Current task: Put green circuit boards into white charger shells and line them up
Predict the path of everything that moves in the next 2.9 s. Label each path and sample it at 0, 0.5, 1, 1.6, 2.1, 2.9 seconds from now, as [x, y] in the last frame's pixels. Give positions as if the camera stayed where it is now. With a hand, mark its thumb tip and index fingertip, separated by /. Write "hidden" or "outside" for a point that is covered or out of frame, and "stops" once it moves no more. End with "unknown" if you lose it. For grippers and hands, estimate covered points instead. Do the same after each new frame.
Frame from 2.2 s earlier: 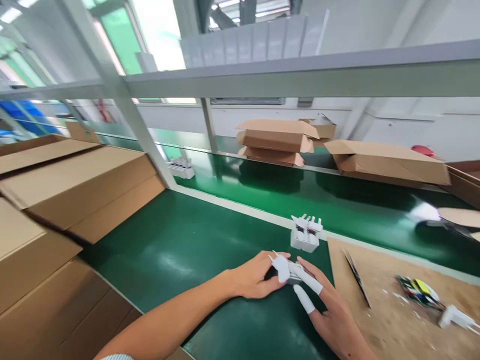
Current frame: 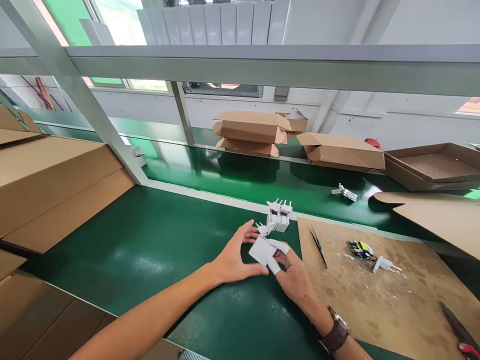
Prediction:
white charger shell with ports: [262, 251] [266, 254] [254, 244] [264, 216] stops
circuit board with white plug cap: [264, 232] [271, 242] [256, 232] [268, 204] stops
circuit board with white plug cap: [346, 192] [346, 192] [346, 192] [346, 192] [346, 192] [297, 180]
left hand: [265, 265]/[255, 223] [266, 265]/[262, 231] [256, 249]/[251, 220] [267, 225]/[260, 199] [253, 234]/[252, 222] [261, 251]/[267, 249]
right hand: [269, 255]/[264, 244] [272, 250]/[258, 247] [271, 255]/[264, 240] [280, 245]/[287, 221] [299, 239]/[301, 219] [294, 187]/[299, 181]

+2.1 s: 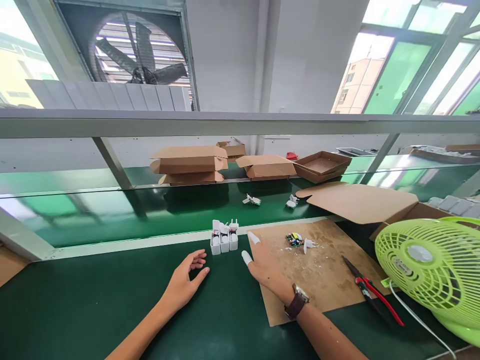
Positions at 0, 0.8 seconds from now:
circuit board with white plug cap: [252, 200] [237, 199]
left hand: [206, 266]/[205, 252] [217, 279]/[223, 275]
right hand: [247, 252]/[245, 232] [239, 205]/[242, 199]

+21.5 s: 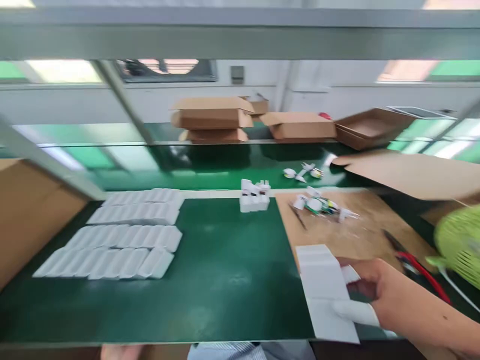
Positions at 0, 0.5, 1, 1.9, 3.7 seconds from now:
bunch of empty white charger shells: [325, 290] [194, 209] [185, 209] [180, 214] [178, 214]
circuit board with yellow transformer and plug: [313, 172] [313, 172] [313, 172] [313, 172] [225, 173]
right hand: [328, 310]/[328, 310] [174, 204]/[183, 201] [205, 207]/[196, 203] [185, 216]/[174, 196] [219, 170]/[221, 169]

